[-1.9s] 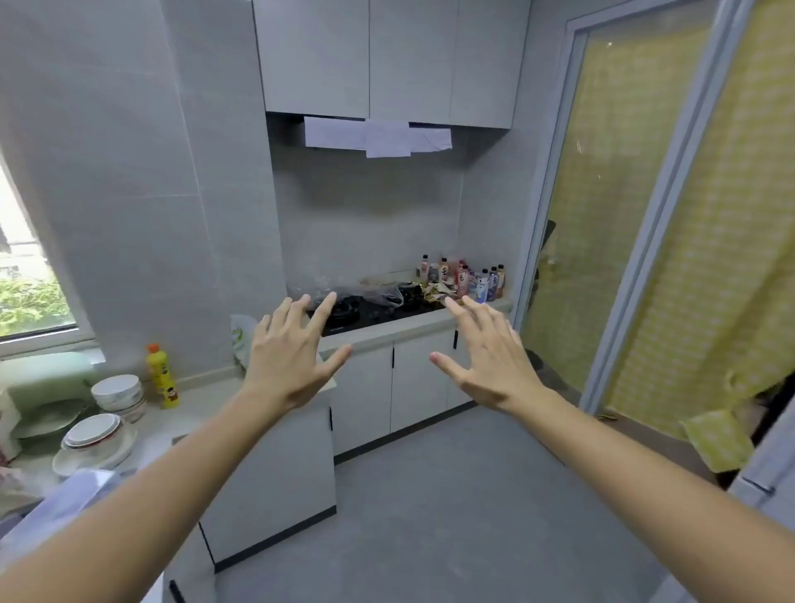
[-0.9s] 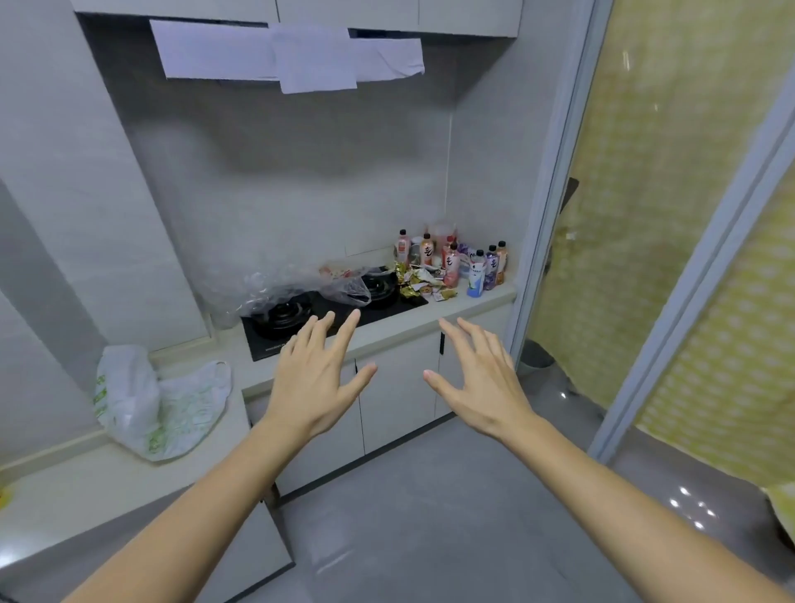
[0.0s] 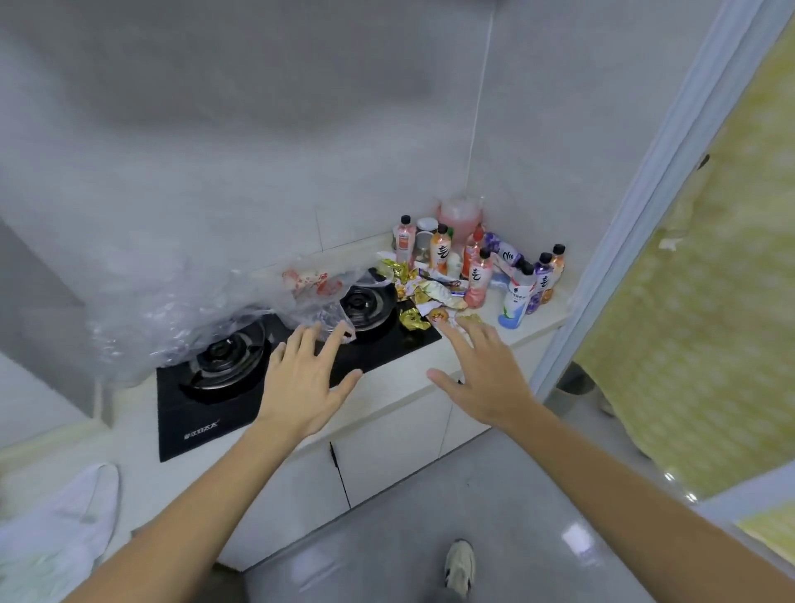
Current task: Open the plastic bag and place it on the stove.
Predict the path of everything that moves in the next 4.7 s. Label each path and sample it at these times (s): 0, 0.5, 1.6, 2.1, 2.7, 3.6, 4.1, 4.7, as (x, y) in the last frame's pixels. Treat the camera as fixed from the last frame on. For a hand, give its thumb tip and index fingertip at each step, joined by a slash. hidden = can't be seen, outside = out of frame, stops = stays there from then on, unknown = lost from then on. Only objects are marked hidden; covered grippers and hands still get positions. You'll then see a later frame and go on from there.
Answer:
translucent plastic bag with red print: (314, 295) (314, 295) (316, 274) (365, 292) (358, 333) (334, 348) (351, 349) (379, 355)
left hand: (356, 367)/(339, 325) (360, 310)/(342, 291) (328, 277)/(316, 280) (347, 288)/(353, 277) (335, 309)/(328, 302) (323, 349)/(315, 340) (323, 360)/(314, 355) (353, 378)/(348, 388)
right hand: (430, 366)/(443, 322) (395, 293)/(397, 269) (381, 244)/(382, 242) (430, 226)/(424, 233) (402, 285)/(392, 288) (383, 346)/(375, 328) (404, 322)/(417, 321) (436, 320)/(447, 315)

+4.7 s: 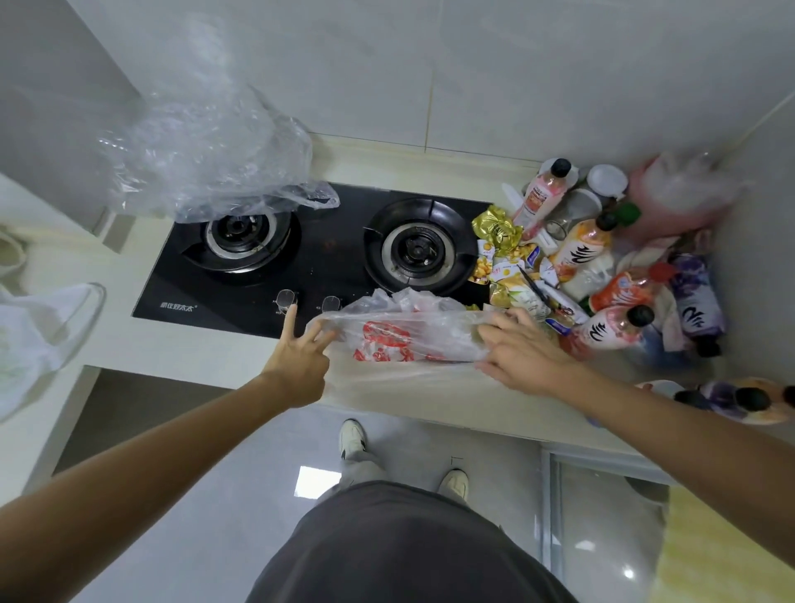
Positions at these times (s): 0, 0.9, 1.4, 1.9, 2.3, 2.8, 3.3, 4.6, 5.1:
translucent plastic bag with red print: (400, 336) (404, 324) (401, 330) (412, 347) (417, 354) (410, 352) (416, 365) (420, 377) (422, 384)
left hand: (316, 374)/(305, 380) (386, 363)/(373, 336) (380, 375)/(389, 352) (391, 386)/(391, 352) (409, 384)/(387, 337) (392, 388)/(384, 369) (381, 412)/(393, 372) (377, 405)/(389, 373) (372, 422)/(394, 372)
right hand: (476, 366)/(500, 366) (487, 352)/(453, 348) (469, 370)/(443, 345) (454, 400)/(456, 346) (446, 397)/(442, 354) (459, 385)/(448, 350) (453, 385)/(451, 328) (466, 397)/(452, 377) (465, 423)/(453, 396)

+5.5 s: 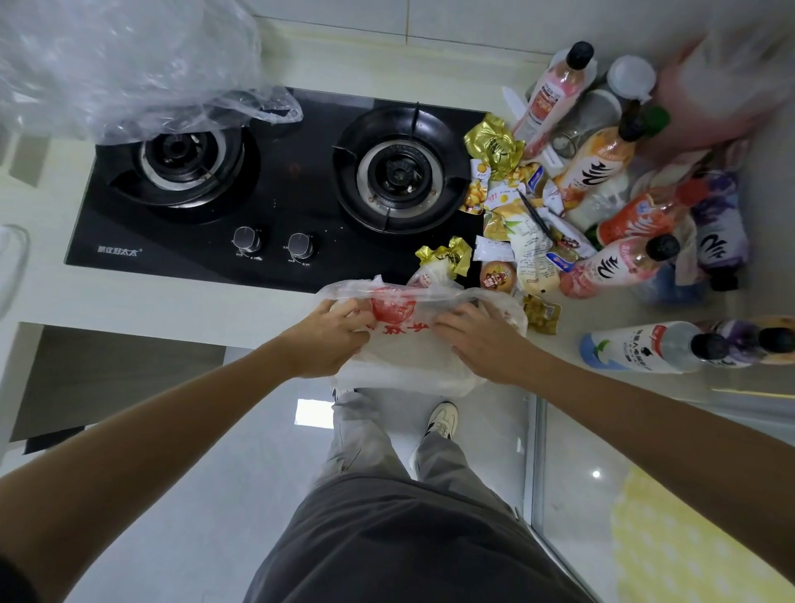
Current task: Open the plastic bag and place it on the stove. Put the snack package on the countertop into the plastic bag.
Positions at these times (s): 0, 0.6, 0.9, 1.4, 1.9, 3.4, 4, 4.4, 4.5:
translucent plastic bag with red print: (407, 333) (418, 339) (410, 334) (409, 332) (399, 326) (395, 326) (409, 325) (433, 332) (427, 333)
left hand: (356, 347)/(355, 345) (371, 351)/(369, 353) (358, 353)/(352, 354) (364, 360)/(368, 323) (357, 364)/(368, 324) (362, 343)/(375, 289) (375, 347)/(386, 283) (417, 297)/(414, 256) (437, 276)/(435, 238)
right hand: (459, 350)/(438, 328) (455, 355)/(460, 351) (456, 370)/(444, 323) (443, 356)/(435, 328) (440, 372)/(428, 320) (427, 358)/(415, 293) (444, 315)/(437, 289) (516, 261)/(523, 233) (533, 257)/(545, 217)

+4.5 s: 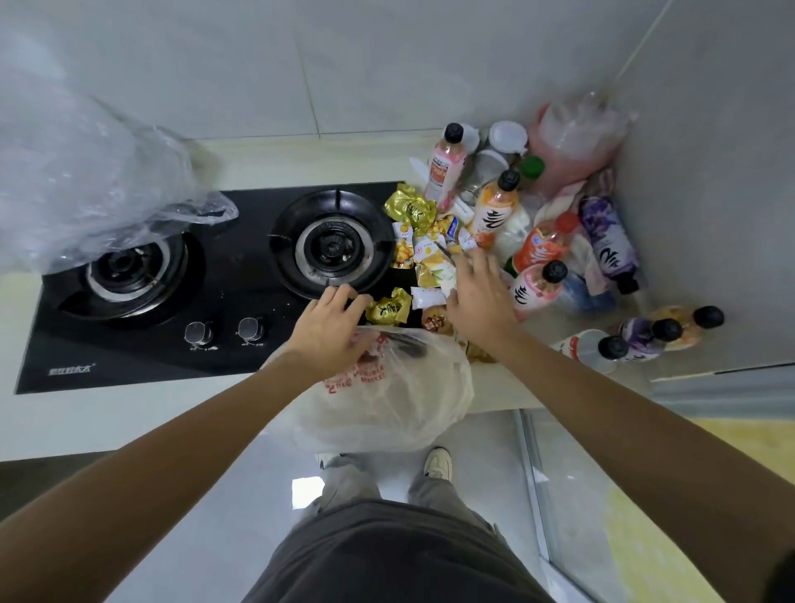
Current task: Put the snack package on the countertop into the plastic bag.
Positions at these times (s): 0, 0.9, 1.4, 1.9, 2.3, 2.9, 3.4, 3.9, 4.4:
black stick packet: (445, 252) (451, 252) (338, 331) (362, 380) (357, 395) stops
white stick packet with red logo: (482, 272) (439, 299) (411, 317) (388, 387) (390, 391) (390, 391) (390, 391) hidden hidden
crumpled gold foil packet: (389, 307) (389, 307) (389, 307) (389, 307) (389, 307) (405, 316) (378, 311) (325, 407) (328, 400)
large yellow and white snack pouch: (436, 271) (436, 271) (436, 271) (436, 271) (436, 271) (439, 270) (423, 283) (341, 391) (277, 387)
left hand: (375, 333)/(368, 299) (425, 243)/(427, 241) (331, 360)/(329, 356) (367, 398)/(364, 388) (380, 332)/(377, 321) (404, 337)/(404, 293) (382, 329)/(371, 294) (336, 419)/(315, 402) (312, 416)/(305, 420)
right hand: (457, 298)/(459, 263) (487, 263)/(477, 245) (410, 303)/(425, 313) (399, 367)/(398, 362) (435, 318)/(434, 305) (456, 298)/(455, 276) (425, 282)/(428, 266) (348, 398)/(346, 380) (300, 395)/(292, 376)

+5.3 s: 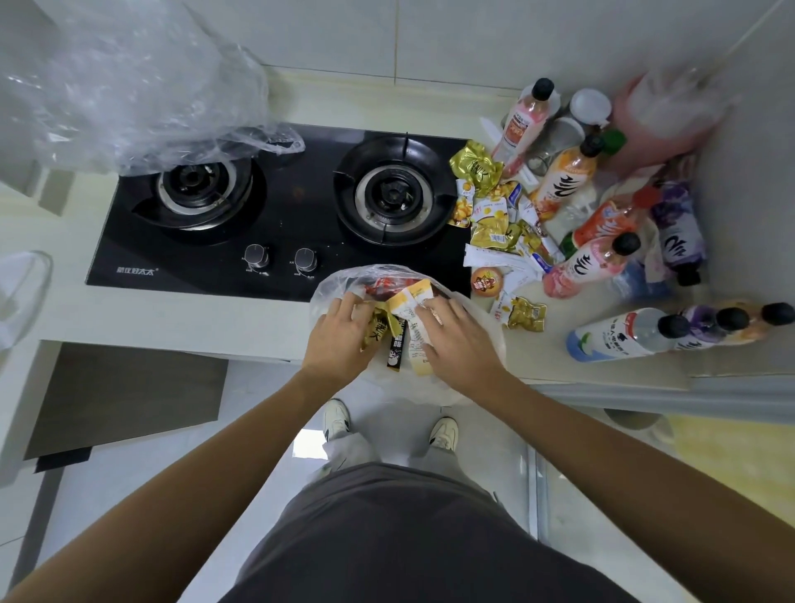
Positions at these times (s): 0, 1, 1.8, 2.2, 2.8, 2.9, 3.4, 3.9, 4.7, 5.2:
translucent plastic bag with red print: (400, 333) (390, 301) stops
crumpled gold foil packet: (379, 326) (364, 316) stops
large yellow and white snack pouch: (415, 317) (406, 285) (402, 260) stops
round orange snack cup: (486, 281) (486, 281) (486, 281) (493, 283) (504, 286) (507, 288) (353, 286) (352, 282) (351, 276) (351, 276)
gold snack packet with white end: (520, 313) (520, 313) (520, 313) (520, 313) (530, 316) (536, 306) (399, 272) (389, 288) stops
white sachet: (489, 259) (489, 259) (489, 259) (489, 259) (489, 259) (489, 259) (489, 259) (489, 259) (489, 259) (516, 281)
white sachet: (519, 277) (519, 277) (519, 277) (519, 277) (519, 277) (519, 277) (519, 277) (519, 277) (519, 277) (527, 297)
left hand: (381, 342)/(371, 307) (371, 327)/(365, 263) (472, 345)/(473, 318) (512, 303)/(511, 276) (504, 294)/(507, 273) (512, 296)/(511, 271) (361, 292)/(348, 269) (357, 281)/(364, 262) (504, 269)/(496, 256) (503, 288)/(484, 286)
right hand: (430, 346)/(424, 313) (403, 332)/(416, 263) (517, 329)/(519, 298) (521, 340)/(514, 312) (527, 337)/(531, 317) (528, 323)/(533, 307) (398, 291)/(405, 274) (404, 287)/(415, 279) (510, 320)/(503, 288) (515, 329)/(526, 325)

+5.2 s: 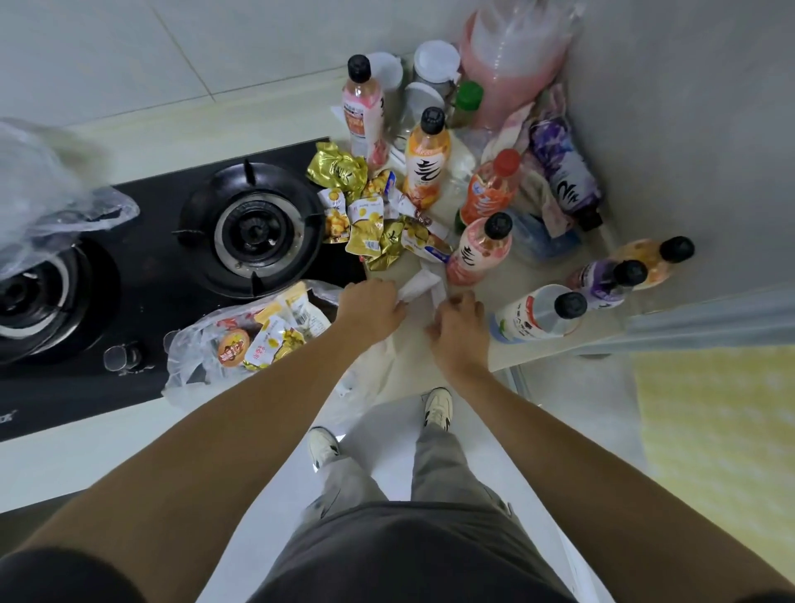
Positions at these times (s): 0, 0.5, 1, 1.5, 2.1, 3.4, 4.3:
translucent plastic bag with red print: (271, 351) (271, 351) (271, 351) (271, 351) (278, 366) (285, 361) (285, 361)
white sachet: (416, 286) (370, 252) (206, 347) (241, 342) (249, 350) hidden hidden
white sachet: (439, 293) (412, 279) (244, 343) (302, 325) (336, 336) stops
small yellow and white snack packet: (420, 242) (420, 242) (420, 242) (420, 242) (420, 242) hidden (404, 230)
left hand: (404, 300)/(384, 304) (361, 276)/(336, 298) (206, 372)/(199, 405) (249, 356)/(236, 386) (207, 359)/(168, 346) (303, 249)/(295, 219) (386, 253)/(383, 232)
right hand: (434, 334)/(443, 327) (418, 321)/(413, 316) (250, 384)/(244, 383) (298, 365)/(301, 352) (333, 327)/(340, 298) (407, 281)/(410, 244) (412, 275)/(415, 248)

